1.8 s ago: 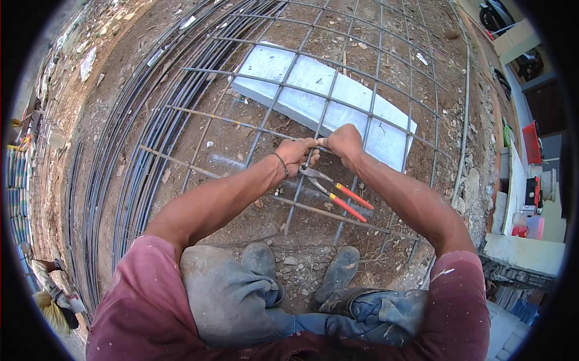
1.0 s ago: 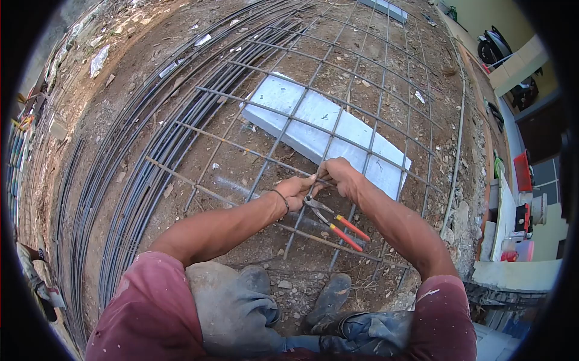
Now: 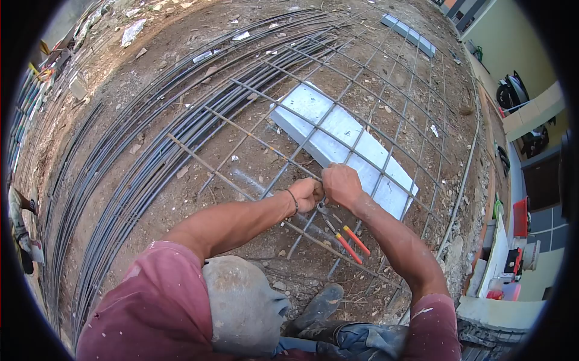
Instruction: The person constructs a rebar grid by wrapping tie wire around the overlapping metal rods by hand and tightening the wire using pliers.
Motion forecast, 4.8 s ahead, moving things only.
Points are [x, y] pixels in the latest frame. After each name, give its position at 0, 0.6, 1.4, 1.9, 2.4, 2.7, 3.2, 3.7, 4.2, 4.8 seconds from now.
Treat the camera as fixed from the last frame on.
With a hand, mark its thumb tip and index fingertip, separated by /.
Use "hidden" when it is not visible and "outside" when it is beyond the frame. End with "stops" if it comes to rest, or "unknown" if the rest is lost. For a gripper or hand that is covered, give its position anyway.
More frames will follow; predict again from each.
left hand: [322, 186]/[327, 182] [328, 178]/[331, 180] stops
right hand: [327, 181]/[330, 178] [333, 196]/[337, 192] [333, 189]/[336, 186] [338, 181]/[337, 184] [337, 188]/[338, 186] [332, 189]/[338, 186] [337, 180]/[335, 185] [334, 184]/[332, 180] [334, 184]/[343, 179] [338, 242]/[344, 236]

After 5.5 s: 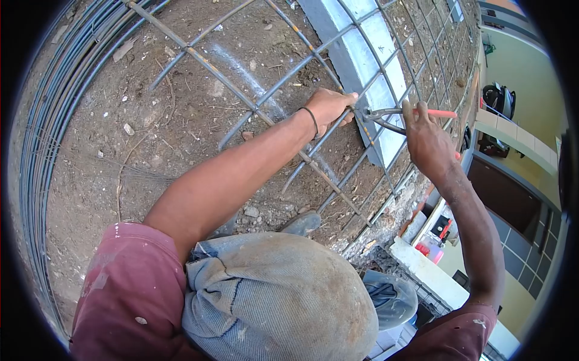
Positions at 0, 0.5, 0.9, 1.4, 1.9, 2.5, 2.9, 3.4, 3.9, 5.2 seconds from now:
pliers with orange-red and yellow handles: [407, 122] [405, 116] [400, 116] [402, 114] [399, 118] [398, 129] [400, 121] [400, 115] [400, 109] [387, 155]
short piece of thin tie wire: [357, 109] [357, 109] [355, 107] [355, 107] [354, 108] [352, 109] [352, 108] [353, 108] [355, 109] [347, 103]
left hand: [355, 94]/[352, 106] [354, 95]/[352, 106] [356, 95]/[354, 106] [357, 95]/[354, 105] [356, 95]/[354, 105] [356, 94]/[354, 106] [356, 95]/[353, 106] [357, 95]/[354, 104] [353, 91]/[347, 104] [352, 79]/[350, 102]
right hand: [420, 126]/[412, 100] [413, 119]/[411, 91] [408, 118]/[410, 100] [412, 114]/[416, 104] [413, 114]/[417, 113] [396, 148]/[408, 147] [407, 125]/[416, 112] [402, 119]/[425, 133] [402, 112]/[408, 93] [379, 154]/[373, 169]

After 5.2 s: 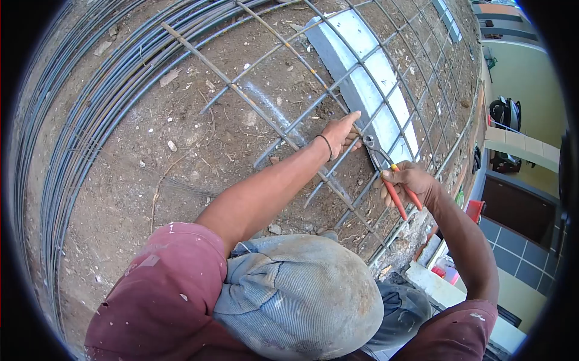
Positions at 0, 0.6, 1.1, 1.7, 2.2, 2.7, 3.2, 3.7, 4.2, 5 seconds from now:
pliers with orange-red and yellow handles: [391, 171] [379, 188] [360, 182] [361, 169] [357, 181] [348, 179] [350, 180] [351, 184] stops
long strand of thin tie wire: hidden hidden hidden hidden hidden [194, 194] [151, 174] [132, 173] [210, 119] [514, 56]
left hand: [359, 111]/[359, 130] [365, 130]/[361, 137] [362, 119]/[364, 133] [363, 119]/[365, 131] [351, 139]/[345, 126] [152, 167]/[150, 158] [124, 164]/[124, 154] [60, 135]/[60, 137] unknown
right hand: [384, 170]/[380, 184] [376, 182]/[371, 188] [371, 176]/[361, 183] [369, 172]/[366, 186] [359, 191]/[369, 188] [354, 192]/[365, 175] [362, 195]/[371, 179] [370, 193]/[382, 177] [497, 156]/[512, 134] [516, 153]/[506, 152]

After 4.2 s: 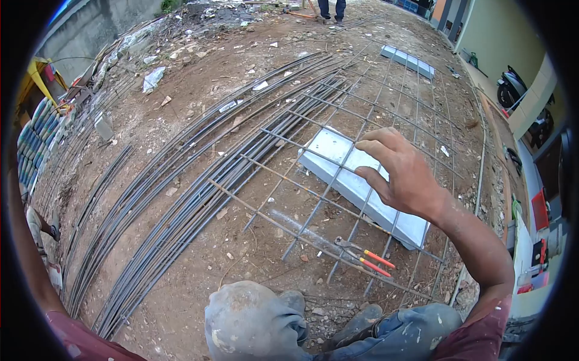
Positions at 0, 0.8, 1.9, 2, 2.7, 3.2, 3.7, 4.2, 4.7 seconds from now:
long strand of thin tie wire: [238, 226] [363, 88] [420, 195] [423, 210] [399, 185] [381, 154] [430, 132] [400, 167] [397, 177]
right hand: [364, 170]/[364, 148] [442, 136]/[436, 145] [466, 111]/[458, 89] [474, 112]/[469, 93] [416, 169]/[401, 167] [419, 198]/[418, 208] [481, 118]/[472, 88] [448, 154]/[435, 179] [392, 198]/[384, 184]

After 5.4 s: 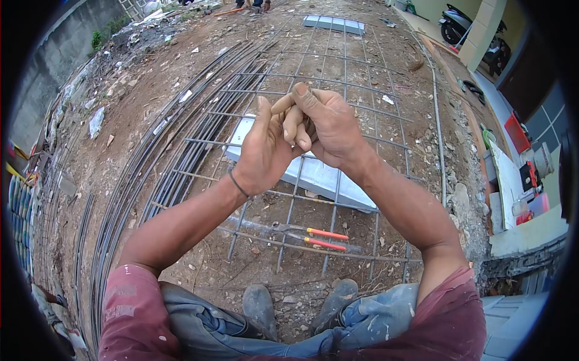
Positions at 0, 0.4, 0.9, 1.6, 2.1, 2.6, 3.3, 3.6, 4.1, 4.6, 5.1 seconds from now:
long strand of thin tie wire: [295, 122] [287, 114] [281, 120] [294, 140] [269, 118] [267, 151] [248, 176] [243, 208] [207, 217] [242, 187] [245, 194]
left hand: [267, 96]/[309, 98] [287, 113]/[305, 123] [270, 110]/[270, 118] [295, 154]/[296, 139] [264, 117]/[275, 113] [250, 151]/[254, 140] [238, 178]/[248, 177] [233, 211]/[240, 208] [213, 206]/[216, 208] [233, 191]/[237, 191] [239, 197]/[237, 198]
right hand: [304, 78]/[285, 109] [289, 88]/[285, 129] [319, 76]/[296, 104] [279, 108]/[282, 123] [299, 111]/[291, 106] [301, 147]/[297, 147] [270, 168]/[260, 166] [260, 196]/[252, 200] [271, 183]/[268, 180] [262, 193]/[260, 190] [265, 189]/[266, 189]

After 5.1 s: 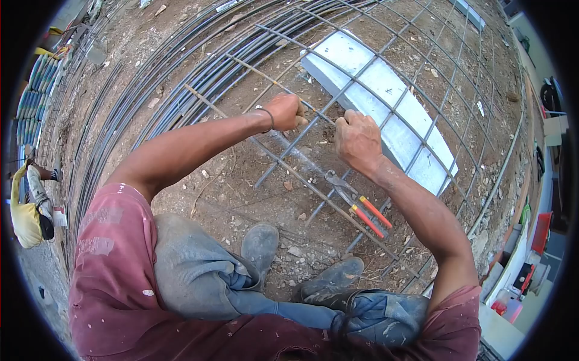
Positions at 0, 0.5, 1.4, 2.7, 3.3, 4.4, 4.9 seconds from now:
long strand of thin tie wire: [312, 120] [314, 104] [312, 112] [319, 113] [315, 113] [326, 86] [309, 117]
left hand: [302, 119]/[297, 119] [310, 107]/[315, 101] [319, 120]/[321, 107] [315, 113]/[318, 105] [319, 102]/[317, 96] [340, 59]/[335, 55] [308, 123]/[312, 118]
right hand: [341, 129]/[342, 128] [335, 107]/[334, 106] [323, 106]/[317, 104] [329, 115]/[329, 117] [326, 111]/[331, 113] [324, 122]/[324, 115] [318, 119]/[321, 113]

